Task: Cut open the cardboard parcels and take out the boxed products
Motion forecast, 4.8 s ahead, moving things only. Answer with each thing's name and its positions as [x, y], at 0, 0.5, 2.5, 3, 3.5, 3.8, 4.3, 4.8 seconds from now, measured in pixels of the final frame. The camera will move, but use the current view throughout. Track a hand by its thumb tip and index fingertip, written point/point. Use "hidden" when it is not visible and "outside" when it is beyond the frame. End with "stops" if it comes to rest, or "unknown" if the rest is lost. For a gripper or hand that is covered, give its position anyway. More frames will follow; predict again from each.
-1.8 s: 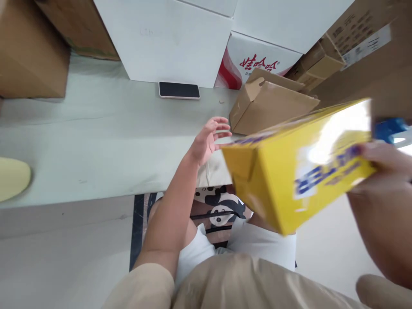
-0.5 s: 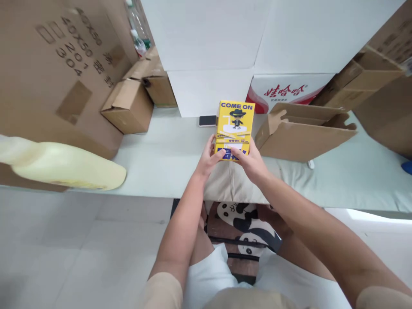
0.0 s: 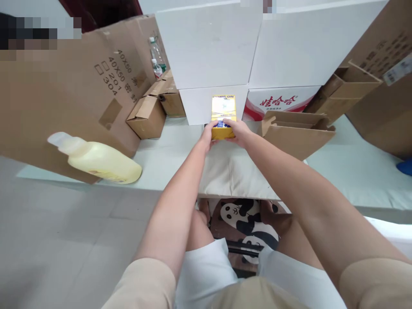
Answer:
yellow WATER product box: [223, 117] outside [300, 105] [300, 105] [300, 105] hidden hidden hidden
open empty cardboard box: [296, 135] [296, 135] [293, 135] [349, 118] [333, 114] [330, 108] [311, 114] [311, 114]
left hand: [217, 121]/[219, 125] [225, 149]/[229, 151] [228, 137]/[232, 144] [217, 135]/[224, 143] [218, 135]/[225, 142] [219, 133]/[226, 141] [220, 133]/[226, 141] [198, 142]/[202, 146]
right hand: [221, 121]/[224, 120] outside/[397, 176] [318, 132]/[314, 123] [378, 138]/[365, 134] [347, 122]/[336, 125] [346, 106]/[340, 116] [308, 108]/[304, 114] [201, 127]/[198, 128]

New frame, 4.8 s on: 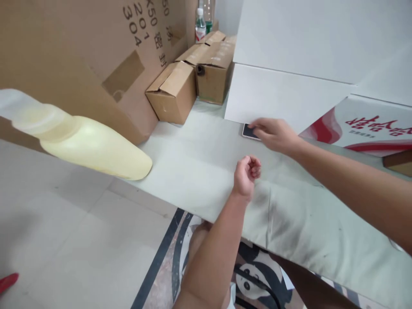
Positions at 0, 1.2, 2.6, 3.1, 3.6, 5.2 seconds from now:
narrow taped cardboard parcel: [173, 92] [298, 185] [311, 201] [338, 213] [340, 213] [333, 209]
white utility knife: [409, 217] [409, 217] [409, 217] outside outside hidden
left hand: [249, 156]/[257, 166] [232, 153]/[237, 152] [346, 207]/[316, 179] [334, 219]/[326, 187] [334, 219]/[324, 185] [322, 204]/[313, 178]
right hand: [257, 130]/[248, 130] [346, 206]/[344, 177] [397, 225]/[395, 210] unknown

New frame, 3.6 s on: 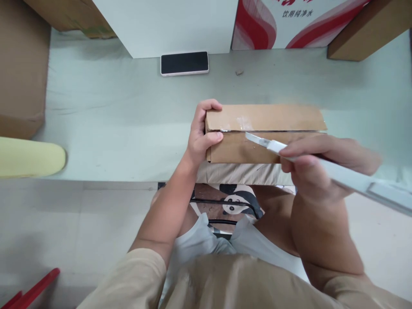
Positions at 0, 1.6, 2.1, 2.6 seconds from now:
narrow taped cardboard parcel: [264, 133] [268, 133] [276, 139] [290, 144]
white utility knife: [328, 172] hidden [305, 107] [305, 107]
left hand: [220, 143]/[219, 109] [209, 132]/[203, 104] [223, 138]/[232, 131] [206, 148]/[215, 144]
right hand: [286, 157]/[277, 160] [297, 129]/[309, 128] [325, 127]/[329, 126] [346, 168]/[290, 157]

